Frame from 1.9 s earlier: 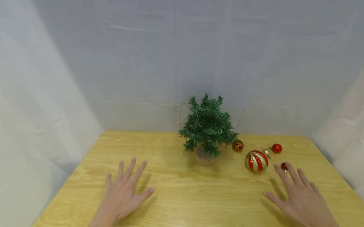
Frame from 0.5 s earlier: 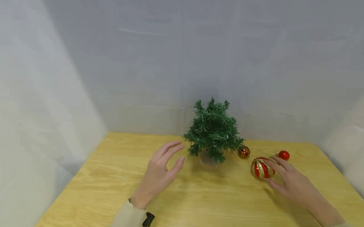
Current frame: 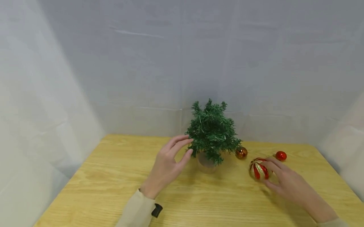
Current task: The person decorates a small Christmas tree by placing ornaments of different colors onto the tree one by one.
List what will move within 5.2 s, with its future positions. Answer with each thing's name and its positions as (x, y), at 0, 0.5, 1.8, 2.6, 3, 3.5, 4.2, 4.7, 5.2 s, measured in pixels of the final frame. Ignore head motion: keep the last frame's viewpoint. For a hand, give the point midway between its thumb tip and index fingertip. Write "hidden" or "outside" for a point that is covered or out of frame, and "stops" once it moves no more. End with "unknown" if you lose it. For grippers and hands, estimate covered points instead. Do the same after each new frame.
large red and gold striped ornament: (260, 169) (261, 170) (264, 175) (263, 176) (263, 172) (263, 166) (254, 166) (251, 166) (244, 167)
left hand: (188, 145) (192, 144) (193, 145) (193, 145) (193, 145) (193, 145) (194, 146) (193, 147) (207, 164)
right hand: (253, 170) (252, 172) (253, 176) (251, 175) (252, 172) (255, 167) (248, 171) (247, 171) (242, 171)

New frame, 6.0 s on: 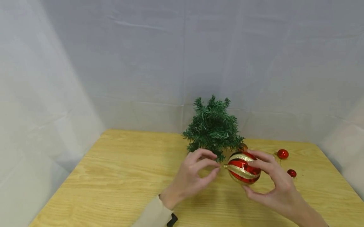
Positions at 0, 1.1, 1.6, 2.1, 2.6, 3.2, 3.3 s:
large red and gold striped ornament: (244, 168) (244, 180) (242, 181) (235, 179) (230, 183) (223, 171) (218, 164)
left hand: (213, 167) (217, 171) (217, 172) (214, 171) (213, 167) (212, 148) (211, 144)
right hand: (239, 172) (225, 176) (221, 173) (223, 171) (224, 168) (223, 153) (222, 149)

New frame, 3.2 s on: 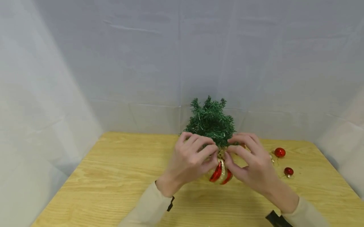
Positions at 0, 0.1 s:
large red and gold striped ornament: (220, 170) (215, 164)

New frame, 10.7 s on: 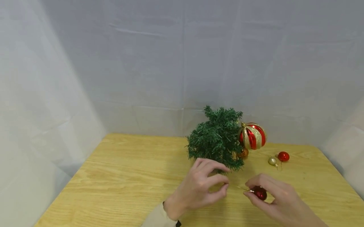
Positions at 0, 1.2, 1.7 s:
small dark red ball ornament: (259, 193) (228, 189) (219, 177)
left hand: (222, 182) (218, 176) (207, 161)
right hand: (240, 192) (236, 184) (225, 171)

